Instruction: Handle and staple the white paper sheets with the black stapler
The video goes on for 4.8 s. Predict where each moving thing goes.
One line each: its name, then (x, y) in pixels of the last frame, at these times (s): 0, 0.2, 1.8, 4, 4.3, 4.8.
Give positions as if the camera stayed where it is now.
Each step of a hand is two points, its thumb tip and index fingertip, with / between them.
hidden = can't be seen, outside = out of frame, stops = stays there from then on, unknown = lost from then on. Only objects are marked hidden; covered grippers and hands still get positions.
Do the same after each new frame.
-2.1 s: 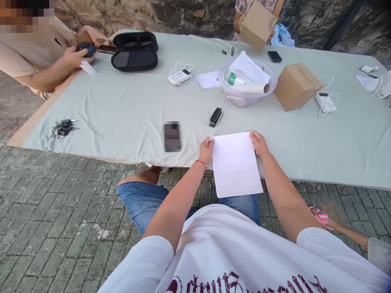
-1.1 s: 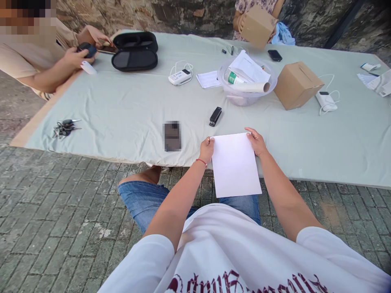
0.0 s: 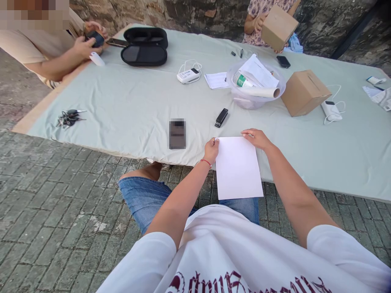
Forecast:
right hand: (243, 136)/(240, 135) (239, 138)/(236, 137) (221, 140)/(212, 138) (251, 139)/(245, 135) (250, 139)/(243, 135) (252, 140)/(246, 138)

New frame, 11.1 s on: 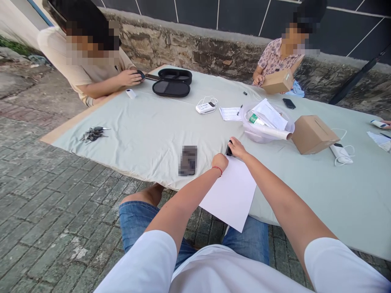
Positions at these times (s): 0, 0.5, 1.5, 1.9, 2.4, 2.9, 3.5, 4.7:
stack of white paper sheets: (231, 192) (230, 193) (231, 194) (231, 193) (235, 204) (240, 194) (243, 185) (249, 190)
left hand: (224, 157)/(225, 160) (225, 158)/(225, 160) (226, 158)/(226, 160) (225, 160)/(227, 164) (222, 171)/(224, 173) (218, 165)/(221, 169) (225, 179)/(224, 176) (224, 181)/(221, 177)
right hand: (229, 142)/(229, 138) (227, 143)/(227, 139) (227, 144)/(227, 139) (245, 147)/(243, 145) (264, 186)/(258, 183) (254, 183)/(250, 181) (264, 184)/(263, 182) (279, 191)/(279, 191)

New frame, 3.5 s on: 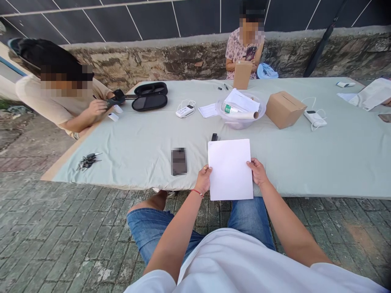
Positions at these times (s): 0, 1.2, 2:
right hand: (247, 162)/(248, 162) (265, 166)/(266, 166) (252, 163)/(253, 162)

